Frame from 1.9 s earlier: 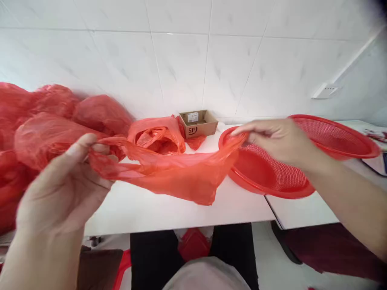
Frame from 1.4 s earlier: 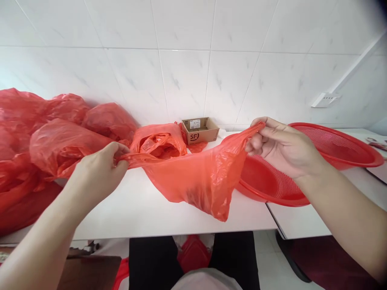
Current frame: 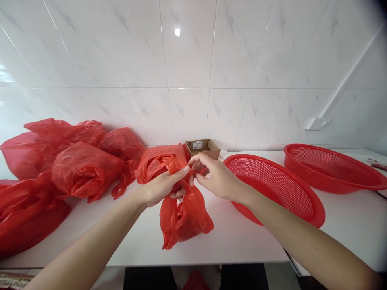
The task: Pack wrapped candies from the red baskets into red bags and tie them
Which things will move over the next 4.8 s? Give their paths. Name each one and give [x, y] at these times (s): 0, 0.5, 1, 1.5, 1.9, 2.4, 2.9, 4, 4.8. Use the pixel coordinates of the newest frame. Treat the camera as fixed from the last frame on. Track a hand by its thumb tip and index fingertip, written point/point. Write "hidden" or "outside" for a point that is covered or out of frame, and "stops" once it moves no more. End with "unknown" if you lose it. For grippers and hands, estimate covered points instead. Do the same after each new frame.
red plastic bag: [184, 213] [194, 204] [181, 221] [193, 214] [204, 230] [197, 231] [198, 236] [196, 227] [96, 278]
left hand: [191, 166]/[193, 185] [185, 194]/[190, 198] [179, 184]/[193, 176] [149, 216]/[157, 223] [196, 216]/[202, 207] [179, 218]/[186, 208] [177, 230]/[182, 220] [165, 218]/[169, 228] unknown
right hand: [199, 175]/[192, 167] [197, 169]/[188, 162] [195, 185]/[191, 192] [227, 176]/[230, 184] [211, 201]/[211, 203] [214, 200]/[213, 202] [210, 212]/[211, 215] [221, 202]/[224, 213] [223, 219]/[226, 214]

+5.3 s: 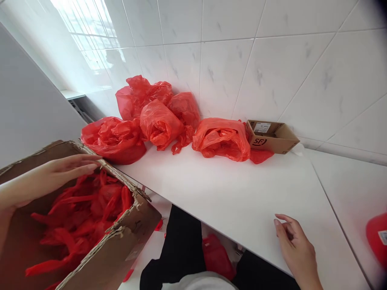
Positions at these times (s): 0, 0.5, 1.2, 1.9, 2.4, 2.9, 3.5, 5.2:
red plastic bag: hidden hidden [229, 161] [284, 211] [271, 215] [289, 230] [270, 220] hidden
left hand: [89, 169]/[93, 162] [215, 151]/[217, 146] [229, 140]/[227, 126] [243, 211]/[238, 205] [250, 213]/[255, 212] unknown
right hand: [277, 222]/[278, 219] [278, 221]/[273, 220] [281, 216]/[274, 215] [381, 225]/[373, 227] [348, 223]/[339, 221] [302, 241]/[291, 232] [296, 244]/[279, 209] [385, 239]/[383, 241]

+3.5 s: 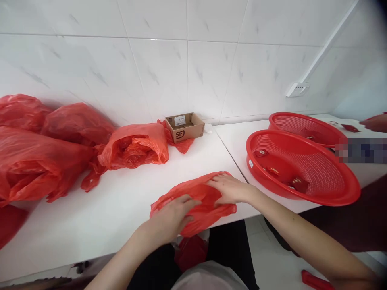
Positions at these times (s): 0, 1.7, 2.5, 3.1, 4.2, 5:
red plastic bag: [197, 201] hidden [187, 206] [188, 210] [191, 206] [191, 209]
dark red snack packet: [298, 184] [298, 184] [246, 173] [246, 154] [192, 198] [192, 198]
orange wrapped candy: [274, 171] [274, 171] [274, 171] [274, 171] [274, 171] [216, 169]
red candy packet with round white label: hidden [226, 161] [226, 161] [226, 161] [226, 161] [206, 176]
right hand: [216, 205]/[201, 187] [249, 168]/[249, 169] [249, 185]/[236, 172] [246, 160]/[245, 153] [230, 163]/[226, 149] [218, 171]/[207, 160]

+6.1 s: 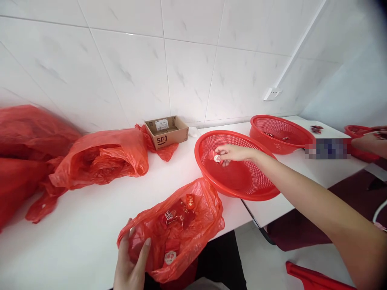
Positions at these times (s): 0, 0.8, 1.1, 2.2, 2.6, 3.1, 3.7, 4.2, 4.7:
red plastic bag: [174, 230] [169, 234] [173, 230] [163, 204] [179, 216] [155, 208] [151, 214] [125, 214] [163, 212]
red plastic basket: [237, 164] [230, 163] [229, 154] stops
red candy packet with round white label: [216, 158] [176, 235] [176, 235] hidden hidden hidden hidden hidden hidden
left hand: [149, 233]/[136, 220] [148, 229]/[135, 216] [143, 241]/[139, 222] [87, 235]/[64, 193] [87, 276]/[89, 263] [45, 154]/[42, 175] [174, 141]/[173, 159] [143, 154]/[153, 173] [136, 169]/[153, 161]
right hand: [216, 161]/[215, 161] [240, 203]/[224, 197] [220, 187]/[218, 172] [224, 170]/[216, 156] [244, 191]/[229, 175] [208, 122]/[203, 115] [136, 125]/[107, 119] [163, 174]/[149, 164] [149, 165]/[144, 169]

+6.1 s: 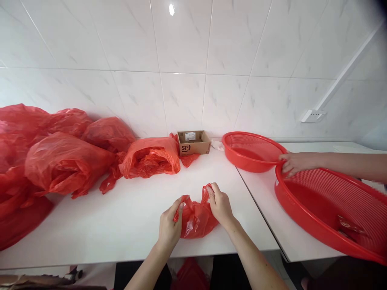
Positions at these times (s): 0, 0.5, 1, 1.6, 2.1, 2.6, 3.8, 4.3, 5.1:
red plastic bag: [196, 216] [198, 214] [199, 217] [192, 212] outside outside hidden hidden hidden
bundle of red plastic bags: [150, 157] [150, 157] [150, 157] [150, 157] [150, 157] [150, 157] [157, 158] [141, 172] [144, 168]
left hand: [181, 203]/[187, 197] [185, 201]/[188, 200] [179, 200]/[185, 206] [171, 211]/[179, 217] outside unknown
right hand: [209, 188]/[208, 194] [206, 191]/[206, 197] [214, 187]/[216, 197] [200, 187]/[200, 199] [197, 201]/[193, 199] [193, 213]/[193, 215] [194, 213]/[192, 218] [177, 203]/[177, 190] [181, 178]/[179, 166]

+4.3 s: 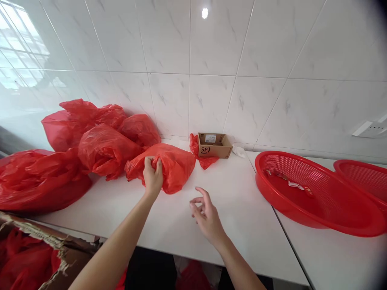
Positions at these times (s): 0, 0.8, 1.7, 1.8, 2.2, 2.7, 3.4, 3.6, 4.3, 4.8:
red plastic bag: hidden [164, 193] [217, 211] [218, 215] [226, 208] [238, 227] [241, 223] [228, 219] [225, 217] [238, 250]
left hand: [160, 160]/[157, 162] [152, 186]/[153, 188] [225, 239]/[215, 223] [219, 238]/[209, 227] [201, 217]/[200, 215] [221, 229]/[227, 224] [211, 211]/[219, 214] [216, 203]/[230, 199] [198, 201]/[203, 189] [205, 228]/[208, 209]
right hand: [195, 203]/[195, 190] [201, 178]/[200, 167] [239, 205]/[239, 210] [243, 206]/[242, 211] [267, 207]/[266, 211] [258, 205]/[256, 208] [276, 211]/[269, 207] [261, 199]/[254, 192] [263, 216]/[253, 206] [283, 209]/[279, 201]

